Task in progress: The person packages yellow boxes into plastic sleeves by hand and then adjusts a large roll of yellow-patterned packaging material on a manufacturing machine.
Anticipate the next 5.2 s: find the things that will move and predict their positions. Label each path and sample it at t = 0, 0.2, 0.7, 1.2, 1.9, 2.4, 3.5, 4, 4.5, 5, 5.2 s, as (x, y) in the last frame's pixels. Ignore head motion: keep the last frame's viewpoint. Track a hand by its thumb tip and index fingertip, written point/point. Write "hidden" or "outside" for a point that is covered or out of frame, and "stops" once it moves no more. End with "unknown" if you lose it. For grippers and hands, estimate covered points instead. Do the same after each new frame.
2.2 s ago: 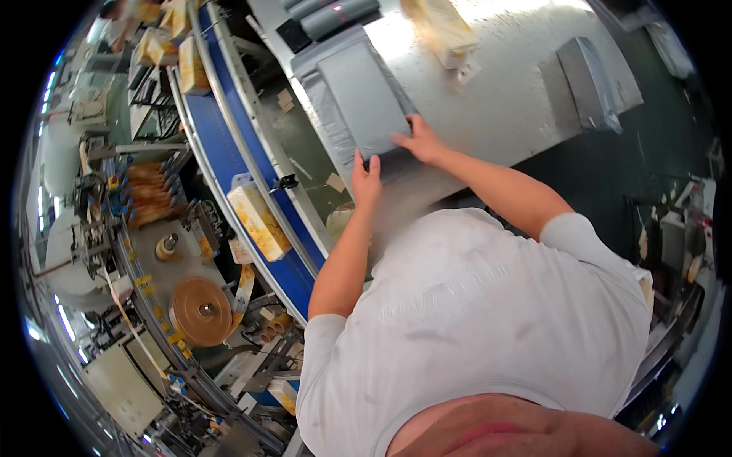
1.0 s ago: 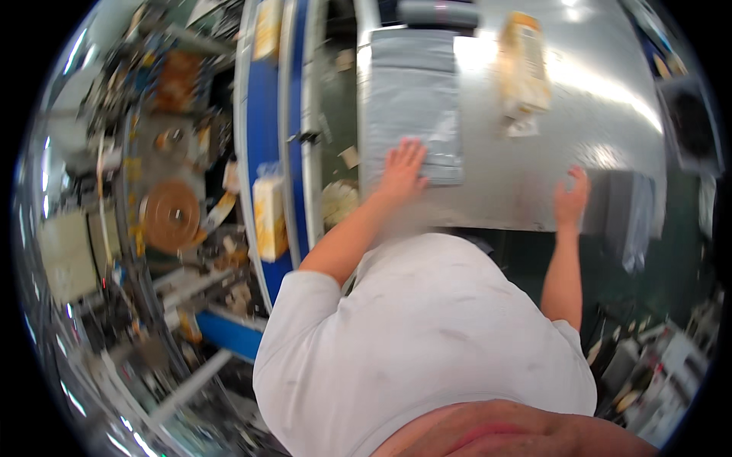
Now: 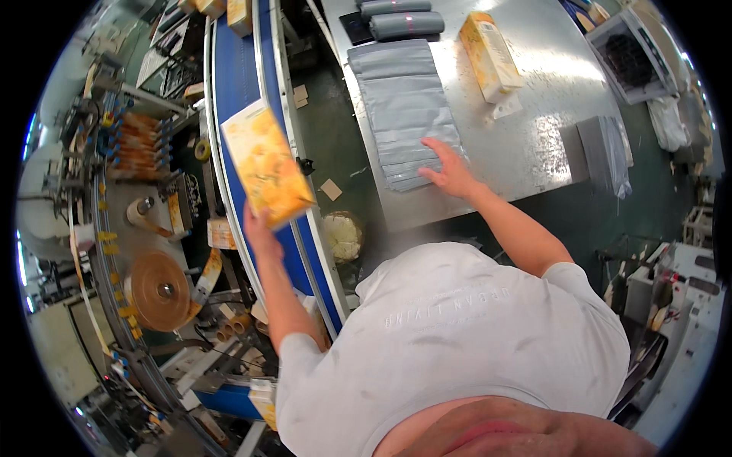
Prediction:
yellow tissue pack: (269, 163) (422, 161) (421, 189) (426, 181) hidden hidden hidden hidden hidden hidden hidden
gray plastic mailer bag: (409, 126) (409, 126) (400, 96) (402, 99) (415, 115) (415, 116) (412, 124) (415, 107) (411, 103) (518, 155) (589, 148)
left hand: (267, 204)/(258, 193) (392, 212)/(375, 187) (403, 140)/(388, 114) (410, 169)/(394, 150) (404, 184)/(399, 185) (401, 199)/(399, 197) (411, 207)/(407, 211) (410, 188)/(415, 181) (390, 145)/(381, 148) (440, 161)/(429, 130) (428, 150)/(417, 121)
right hand: (422, 172)/(425, 138) (429, 154)/(440, 128) (443, 149)/(433, 132) (455, 148)/(449, 132) (471, 178)/(471, 179) (406, 193)/(403, 186) (472, 187)/(475, 196) (473, 166)/(464, 162) (448, 128)/(452, 124) (537, 189)/(539, 170) (590, 185)/(601, 173)

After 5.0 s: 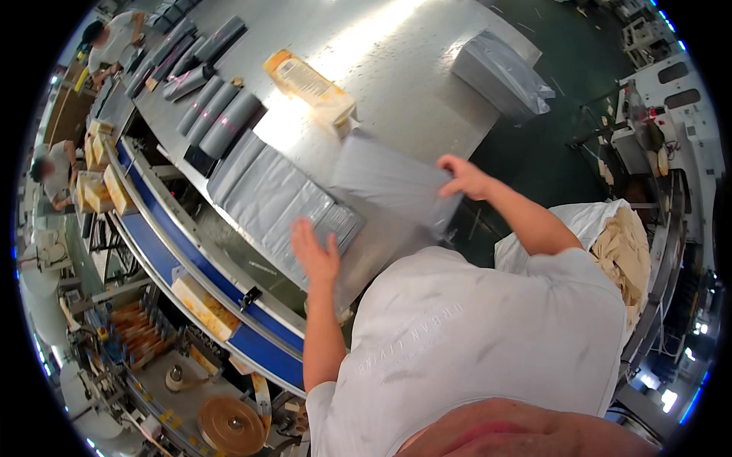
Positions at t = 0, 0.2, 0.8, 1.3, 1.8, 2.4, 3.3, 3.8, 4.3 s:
gray plastic mailer bag: (395, 183) (473, 103) (481, 96) stops
yellow tissue pack: hidden hidden (270, 365) (230, 357) (322, 263) (347, 264) (367, 256) hidden hidden
gray plastic mailer bag: (292, 211) (292, 211) (292, 211) (292, 211) (292, 211) (271, 204) (315, 213) (288, 212) (290, 219)
left hand: (334, 238)/(306, 220) (323, 228)/(296, 213) (304, 295)/(277, 290) (252, 350)/(231, 354) (316, 265)/(283, 254) (312, 247)/(306, 233) (344, 277)/(341, 274) (332, 278)/(330, 286) (331, 289)/(332, 289)
right hand: (439, 195)/(433, 170) (503, 134)/(507, 111) (315, 241)/(292, 225) (317, 240)/(296, 221) (337, 251)/(329, 221) (332, 217)/(305, 209) (387, 240)/(389, 236) (348, 265)/(346, 259) (331, 292)/(330, 288)

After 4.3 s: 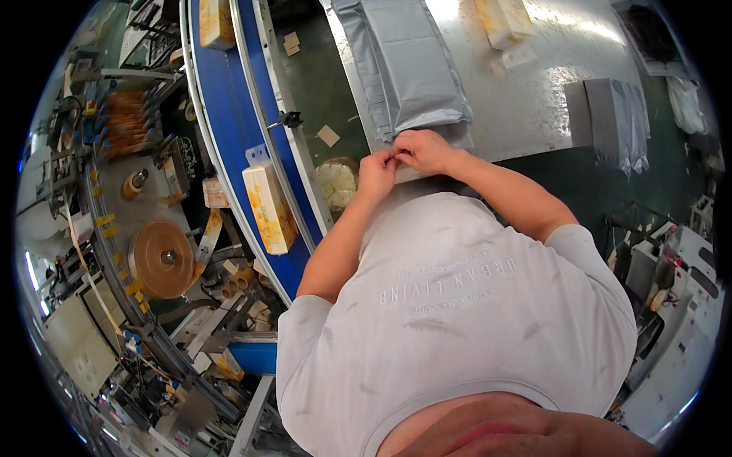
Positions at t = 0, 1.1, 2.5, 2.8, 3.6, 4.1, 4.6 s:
gray plastic mailer bag: (414, 66) (392, 54) (525, 123) (591, 110) (591, 116) stops
yellow tissue pack: hidden hidden hidden hidden (252, 190) (289, 125) (429, 127)
left hand: (398, 157)/(397, 158) (381, 99)/(378, 112) (436, 93)/(423, 65) (434, 110)/(419, 80) (275, 202)/(243, 195) (304, 166)/(275, 144) (395, 80)/(359, 60)
right hand: (402, 158)/(404, 153) (454, 85)/(455, 91) (564, 155)/(572, 133) (590, 138)/(606, 122) (407, 98)/(397, 64) (401, 119)/(407, 78) (447, 115)/(444, 95)

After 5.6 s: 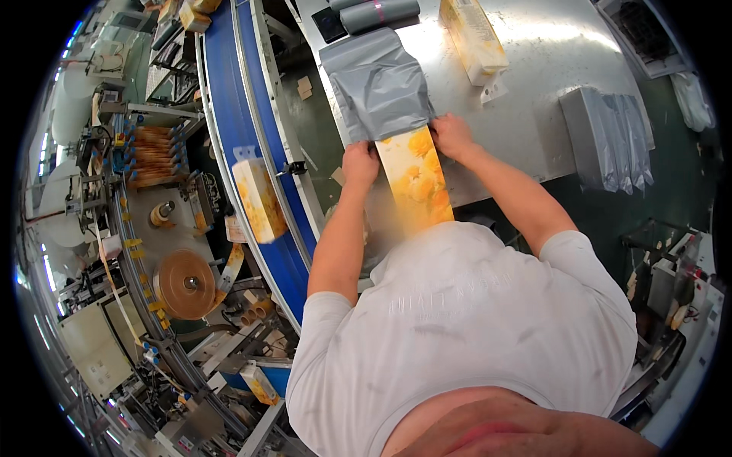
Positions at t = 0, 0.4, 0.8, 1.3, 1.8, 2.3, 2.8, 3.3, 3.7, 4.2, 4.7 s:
gray plastic mailer bag: (383, 91) (401, 119) (400, 113) (400, 121) (389, 110) (394, 102) (506, 150) (574, 138) stops
yellow tissue pack: hidden hidden hidden hidden hidden hidden hidden hidden (309, 337) (288, 297) (382, 175)
left hand: (373, 152)/(370, 149) (393, 193)/(390, 192) (385, 196)/(387, 196) (388, 212)/(386, 208) (381, 190)/(381, 185) (381, 148)/(367, 144) (400, 135)/(385, 109) (412, 152)/(396, 123) (340, 214)/(313, 203) (305, 294)/(276, 292) (370, 166)/(361, 153)
right hand: (430, 138)/(434, 137) (460, 184)/(460, 186) (390, 199)/(389, 193) (530, 234)/(531, 236) (450, 169)/(444, 168) (430, 128)/(436, 120) (534, 185)/(545, 169) (544, 148)/(558, 133) (403, 153)/(394, 125) (400, 149)/(390, 118) (394, 172)/(398, 134)

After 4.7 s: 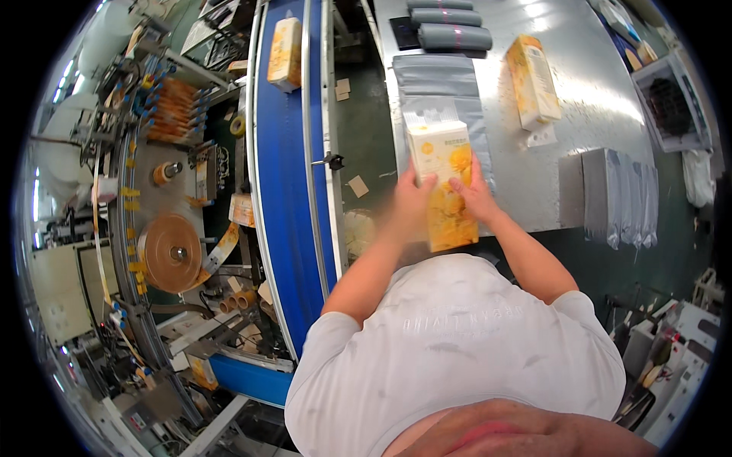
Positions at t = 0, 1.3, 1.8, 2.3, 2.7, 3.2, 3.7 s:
yellow tissue pack: (445, 186) (460, 200) (460, 212) (471, 222) hidden hidden hidden
gray plastic mailer bag: (440, 101) (456, 112) (488, 156) (483, 163) (454, 134) (453, 138) (449, 145)
left hand: (426, 176)/(417, 161) (443, 197)/(439, 178) (424, 228)/(421, 228) (441, 204)/(440, 202) (435, 193)/(427, 189) (424, 216)/(423, 218) (427, 230)/(426, 228)
right hand: (447, 187)/(457, 153) (489, 175)/(488, 165) (483, 227)/(487, 228) (493, 227)/(493, 225) (489, 219)/(494, 221) (443, 215)/(441, 205) (530, 268)/(531, 263)

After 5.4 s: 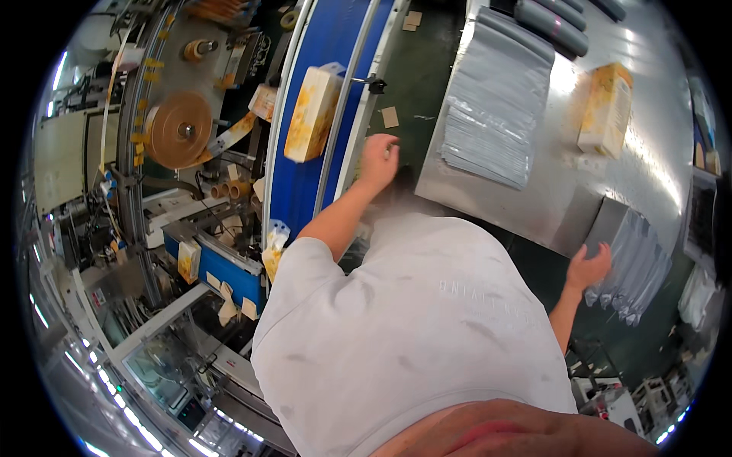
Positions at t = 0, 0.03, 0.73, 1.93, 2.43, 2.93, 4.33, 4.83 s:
yellow tissue pack: (312, 113) (312, 113) (336, 56) (469, 125) (469, 125) (469, 125) hidden hidden
torn yellow tissue pack: (273, 256) (273, 256) (273, 256) (273, 256) (270, 81) (334, 91) (352, 320) (460, 423)
left hand: (396, 148)/(395, 140) (379, 143)/(377, 134) (350, 90)/(320, 68) (281, 213)/(267, 222) (278, 219)/(270, 236) (327, 106)/(324, 122) (397, 385)/(387, 378) (482, 430)/(486, 428)
right hand: (589, 245)/(603, 242) (579, 237)/(592, 232) (482, 134)/(488, 110) (322, 25)/(314, 12) (321, 23)/(323, 9) (311, 79)/(319, 61) (382, 405)/(364, 420) (447, 415)/(443, 420)

